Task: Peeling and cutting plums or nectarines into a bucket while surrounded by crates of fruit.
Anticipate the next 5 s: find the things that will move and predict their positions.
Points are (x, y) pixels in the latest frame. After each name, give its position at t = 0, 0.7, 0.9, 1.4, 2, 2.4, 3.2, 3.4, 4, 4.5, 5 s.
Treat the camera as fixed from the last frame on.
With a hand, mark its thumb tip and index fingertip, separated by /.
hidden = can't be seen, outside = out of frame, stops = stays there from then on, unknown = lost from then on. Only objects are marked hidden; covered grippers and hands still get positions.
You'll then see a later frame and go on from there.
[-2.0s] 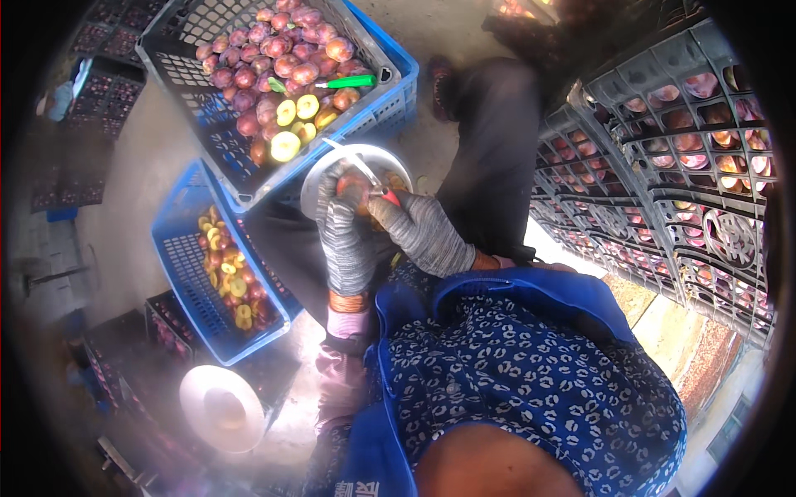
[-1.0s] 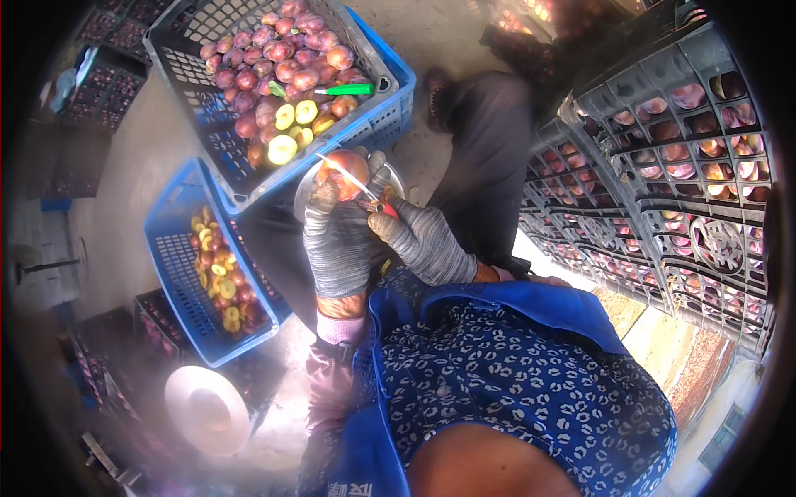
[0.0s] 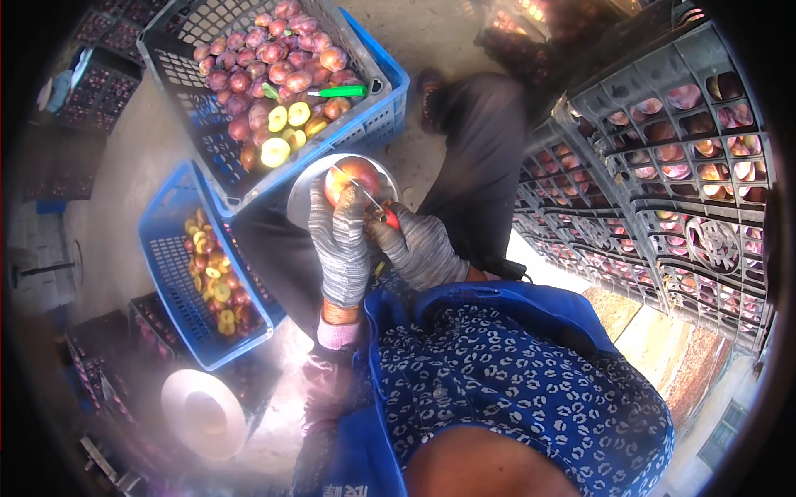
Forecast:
red-orange plum: (352, 183) (349, 183) (342, 179) (348, 184) (350, 175) (353, 179) (333, 197) (333, 200) (342, 192) (345, 190) (353, 195)
left hand: (353, 186)/(350, 171) (370, 190)/(348, 172) (351, 195)/(349, 168) (369, 186)/(348, 168) (354, 182)/(357, 156) (328, 188)/(367, 155) (380, 217)/(350, 165) (377, 216)/(354, 172) (347, 197)/(358, 159) (347, 194)/(357, 160) (366, 193)/(361, 170)
right hand: (375, 229)/(381, 215) (376, 224)/(376, 213) (373, 227)/(375, 233) (387, 227)/(384, 223) (390, 224)/(386, 220) (391, 233)/(395, 222) (397, 225)/(397, 224) (395, 230)/(397, 232) (383, 231)/(378, 225) (382, 228)/(375, 230) (397, 222)/(395, 224)

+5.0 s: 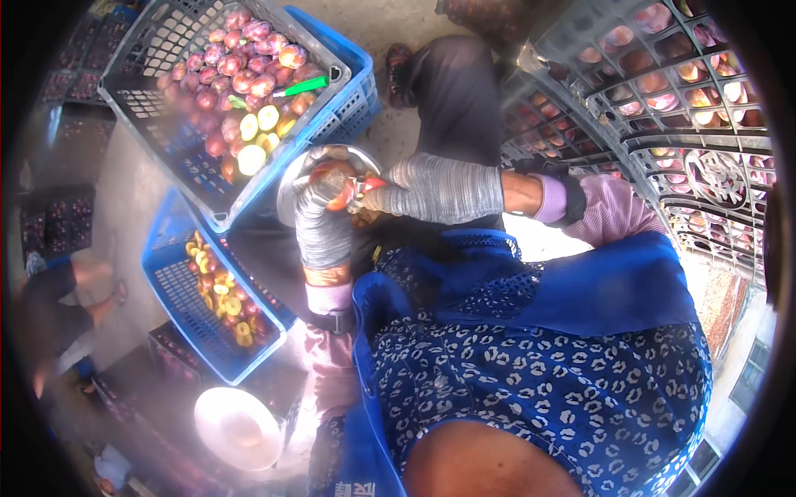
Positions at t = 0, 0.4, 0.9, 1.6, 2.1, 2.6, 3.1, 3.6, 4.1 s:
red-handled paring knife: (356, 186) (364, 171) (351, 180) (347, 176) (312, 189) (324, 183) (324, 173) (363, 142) (297, 166)
red-orange plum: (332, 184) (338, 163) (326, 177) (320, 170) (286, 188) (299, 178) (301, 167) (264, 177) (307, 181)
left hand: (343, 179)/(336, 157) (316, 163)/(335, 143) (322, 172)/(338, 147) (316, 174)/(335, 144) (269, 189)/(285, 155) (263, 170)/(282, 149) (276, 160)/(293, 139) (235, 174)/(258, 153) (275, 167)/(308, 149)
right hand: (378, 202)/(379, 205) (370, 198)/(370, 198) (356, 186)/(378, 213) (354, 176)/(378, 212) (323, 208)/(337, 219) (323, 201)/(322, 201) (324, 191)/(328, 190) (369, 170)/(386, 191) (314, 188)/(321, 161)

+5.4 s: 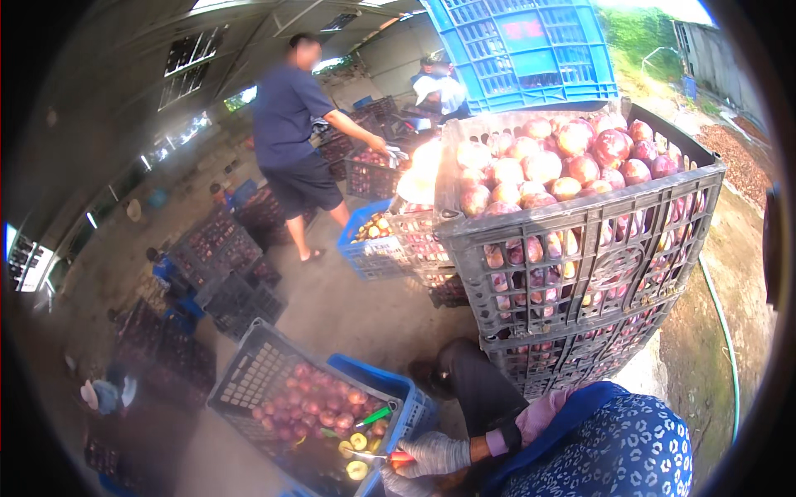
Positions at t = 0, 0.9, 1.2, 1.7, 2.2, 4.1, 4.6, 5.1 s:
red-handled paring knife: (387, 456) (410, 451) (418, 459) (424, 457) (428, 456) (428, 459) stops
red-orange plum: (398, 463) (383, 458) (390, 461) (391, 460) (396, 457) (408, 456) (418, 460) (413, 462)
left hand: (384, 462)/(397, 448) (367, 468)/(369, 450) (375, 469)/(375, 451) (375, 469)/(373, 451) (386, 466)/(376, 448) (397, 461)/(401, 442) (399, 461)/(410, 446) (394, 460)/(402, 449)
right hand: (401, 473)/(403, 456) (424, 461)/(420, 459) (428, 465)/(431, 469) (433, 466)/(440, 465) (433, 468)/(445, 466) (430, 468)/(439, 467) stops

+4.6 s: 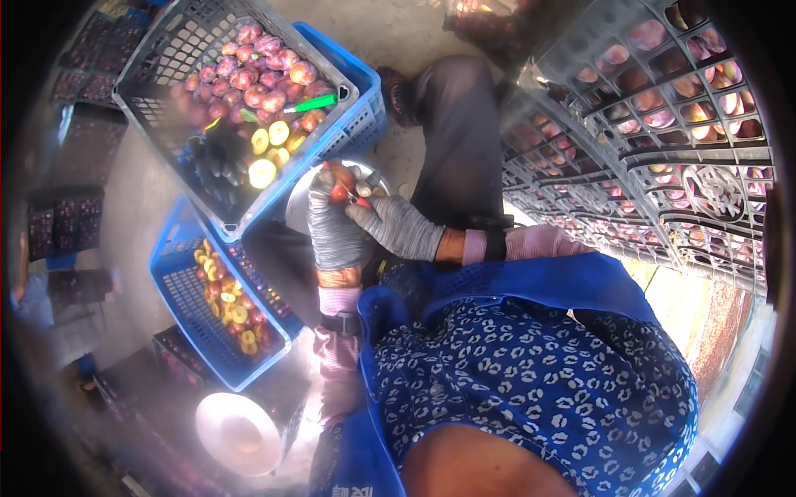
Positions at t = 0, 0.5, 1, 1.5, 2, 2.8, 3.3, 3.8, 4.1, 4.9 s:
red-handled paring knife: (352, 196) (347, 193) (351, 182) (348, 195) (358, 144) (331, 161) (327, 148) (344, 143) (324, 164) (307, 139)
red-orange plum: (340, 185) (332, 184) (342, 172) (334, 187) (307, 182) (352, 178) (336, 176) (341, 175) (338, 187) (307, 174)
left hand: (314, 176)/(336, 159) (309, 173)/(325, 160) (319, 160)/(336, 156) (314, 165)/(331, 162) (290, 181)/(299, 158) (325, 167)/(344, 156) (309, 168)/(324, 153) (311, 172)/(328, 160) (306, 180)/(325, 163) (289, 168)/(293, 160)
right hand: (349, 212)/(352, 199) (346, 208)/(355, 208) (347, 196)/(353, 203) (346, 210)/(345, 212) (357, 185)/(370, 186) (353, 209)/(358, 156) (323, 197)/(340, 154) (328, 184)/(339, 154) (328, 212)/(341, 167) (291, 184)/(304, 160)

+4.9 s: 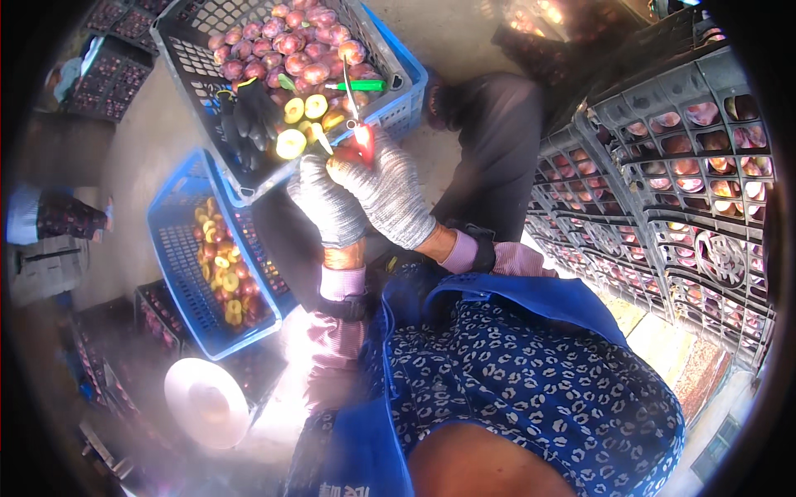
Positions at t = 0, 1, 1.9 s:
red-handled paring knife: (357, 122) (358, 137) (366, 191)
red-orange plum: (347, 157) (343, 182) (331, 161)
left hand: (330, 146)/(334, 139) (323, 168)/(331, 158) (323, 175)/(321, 138)
right hand: (331, 163)/(347, 142) (343, 166)/(344, 159) (375, 202)/(368, 224)

